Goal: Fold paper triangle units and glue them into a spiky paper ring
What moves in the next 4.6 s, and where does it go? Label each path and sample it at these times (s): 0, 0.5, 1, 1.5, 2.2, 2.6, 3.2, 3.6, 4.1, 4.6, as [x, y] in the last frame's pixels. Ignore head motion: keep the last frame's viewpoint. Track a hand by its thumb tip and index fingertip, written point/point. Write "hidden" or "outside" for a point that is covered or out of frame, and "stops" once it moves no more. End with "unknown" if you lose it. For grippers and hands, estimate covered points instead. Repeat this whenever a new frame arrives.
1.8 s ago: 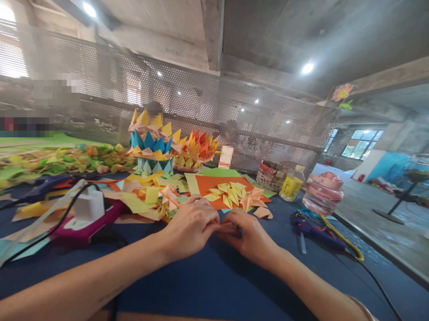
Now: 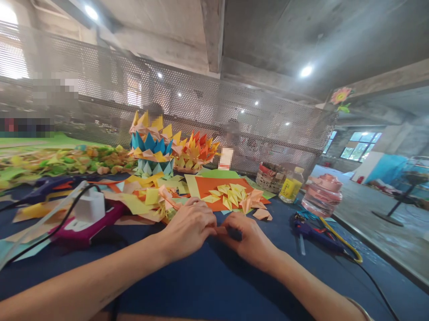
peach folded paper triangle unit: [262, 215] [262, 215] [262, 215] [263, 214] [251, 217] [227, 218] [224, 219] [230, 228] [233, 226] [235, 225]
left hand: [217, 229]/[212, 234] [216, 219]/[214, 229] [213, 231]/[212, 230] [213, 232]/[214, 229] [219, 224]/[221, 221] [220, 217]/[221, 220] [215, 213]/[215, 222] [212, 203]/[213, 210] [215, 211]/[218, 216] [208, 210]/[208, 216]
right hand: [219, 234]/[224, 238] [248, 203]/[247, 207] [266, 202]/[265, 206] [266, 203]/[263, 206] [253, 212]/[252, 214] [238, 226]/[224, 218] [237, 237]/[219, 217] [241, 232]/[224, 197] [240, 229]/[227, 196] [235, 232]/[223, 202]

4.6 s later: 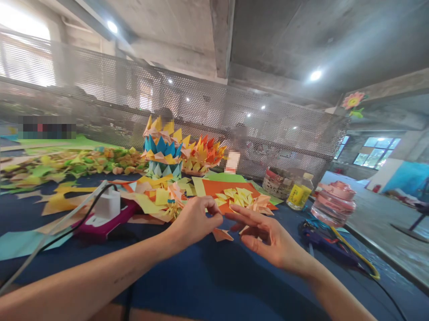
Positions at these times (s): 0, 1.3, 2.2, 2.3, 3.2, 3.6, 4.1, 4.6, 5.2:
peach folded paper triangle unit: [245, 229] [248, 224] [240, 220] [239, 222] [237, 218] [242, 224] [240, 224] [249, 220] [251, 224]
left hand: [216, 213]/[216, 220] [226, 226]/[230, 226] [234, 220]/[232, 221] [231, 220]/[231, 222] [232, 230]/[228, 235] [235, 225]/[238, 214] [234, 225]/[226, 232] [226, 222]/[226, 225] [225, 232]/[234, 237]
right hand: [243, 237]/[231, 206] [250, 223]/[251, 228] [246, 223]/[245, 225] [244, 226]/[242, 227] [236, 223]/[240, 236] [238, 228]/[252, 237] [236, 228]/[237, 234] [253, 220]/[256, 226] [265, 217]/[257, 213]

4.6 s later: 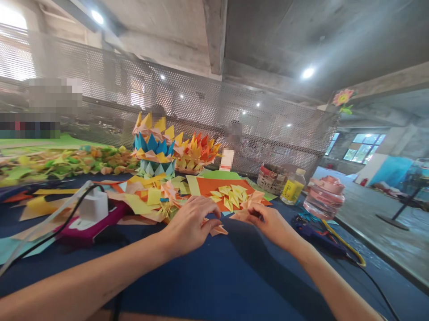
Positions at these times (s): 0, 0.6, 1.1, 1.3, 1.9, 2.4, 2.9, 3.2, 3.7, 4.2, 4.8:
chain of peach paper triangles: [218, 230] [218, 229] [219, 225] [218, 224] [217, 217] [214, 213] [220, 218] [220, 218] [220, 217] [218, 212] [212, 214]
blue hot glue gun: [318, 235] [318, 235] [310, 233] [308, 232] [297, 203] [258, 219] [255, 229] [255, 229] [257, 230] [261, 228] [299, 227]
left hand: [220, 219]/[219, 222] [218, 229]/[228, 234] [219, 227]/[227, 228] [221, 226]/[226, 229] [218, 220]/[218, 221] [212, 215]/[212, 221] [220, 221]/[221, 224] [220, 222]/[224, 225] [219, 219]/[221, 223] [218, 214]/[219, 219] [216, 213]/[214, 219]
right hand: [247, 216]/[250, 222] [258, 212]/[251, 208] [325, 242]/[316, 233] [320, 243]/[315, 231] [291, 210]/[290, 205] [258, 228]/[254, 227] [260, 240]/[257, 240] [260, 238]/[259, 241] [261, 238]/[263, 242] [266, 237]/[265, 239] [301, 235]/[299, 221]

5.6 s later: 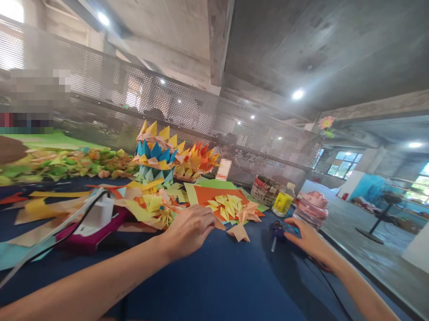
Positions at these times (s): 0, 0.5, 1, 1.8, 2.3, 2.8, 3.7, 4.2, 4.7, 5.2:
chain of peach paper triangles: [217, 223] [214, 226] [215, 229] [216, 233] [215, 234] [215, 236] [218, 242] [217, 246] [218, 245] [218, 242]
peach folded paper triangle unit: [239, 232] [234, 226] [228, 230] [225, 233] [223, 235] [223, 237] [228, 242] stops
blue hot glue gun: [283, 231] [288, 238] stops
left hand: [213, 223]/[211, 230] [214, 227]/[215, 233] [216, 227]/[217, 233] [215, 228]/[215, 236] [213, 229]/[214, 236] [213, 229]/[217, 230] [219, 241]/[215, 246] [215, 240]/[213, 247] [215, 236]/[214, 246] [217, 235]/[216, 244]
right hand: [281, 233]/[279, 223] [233, 226]/[241, 233] [228, 229]/[227, 236] [225, 233]/[227, 241] [224, 235]/[227, 244] [225, 236]/[227, 243] [221, 243]/[223, 247] [218, 247]/[222, 252] [221, 247]/[223, 248] [223, 243]/[222, 248]

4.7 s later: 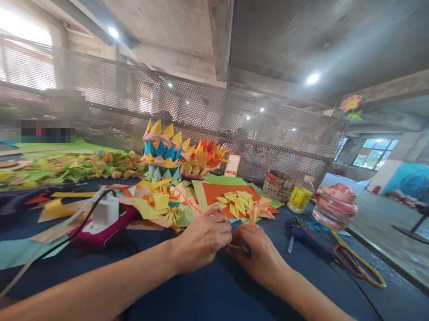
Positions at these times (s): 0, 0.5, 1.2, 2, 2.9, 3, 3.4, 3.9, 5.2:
chain of peach paper triangles: [227, 245] [227, 243] [227, 240] [223, 219] [212, 226] [220, 235] [229, 238] [227, 237] [224, 232]
peach folded paper triangle unit: [235, 247] [235, 245] [235, 241] [236, 228] [223, 233] [229, 237] [235, 240] [235, 241] [231, 236]
blue hot glue gun: [308, 238] [308, 238] [308, 238] [308, 238] [308, 238] [308, 238] [308, 238] [308, 238] [308, 211]
left hand: [222, 235]/[222, 247] [225, 234]/[224, 244] [227, 240]/[227, 239] [182, 207]/[195, 204] [206, 206]/[218, 196] [223, 224]/[229, 213] [230, 243]/[233, 239] [230, 236]/[237, 243] [223, 236]/[226, 240]
right hand: [231, 247]/[233, 249] [232, 244]/[232, 249] [235, 242]/[232, 246] [241, 232]/[238, 233] [236, 241]/[233, 240] [235, 241]/[233, 240] [229, 243]/[237, 246] [247, 224]/[243, 223] [302, 216]/[299, 213]

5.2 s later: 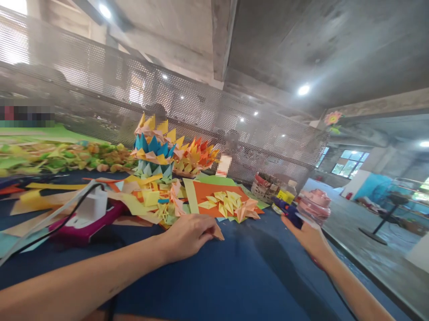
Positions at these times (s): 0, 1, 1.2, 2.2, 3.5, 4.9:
peach folded paper triangle unit: [219, 234] [218, 230] [218, 230] [217, 228] [217, 225] [217, 231]
blue hot glue gun: [290, 212] [247, 238] [246, 238] [250, 238] [289, 238] [292, 239]
peach folded paper triangle unit: [247, 210] [247, 210] [247, 210] [247, 210] [247, 210] [233, 220]
left hand: [212, 233]/[214, 237] [215, 227]/[215, 233] [215, 227]/[216, 234] [213, 225]/[210, 233] [209, 221]/[208, 229] [212, 230]/[215, 235]
right hand: [284, 217]/[282, 214] [240, 246]/[252, 252] [239, 247]/[252, 253] [243, 245]/[255, 251] [298, 247]/[295, 233] [234, 214]/[239, 221]

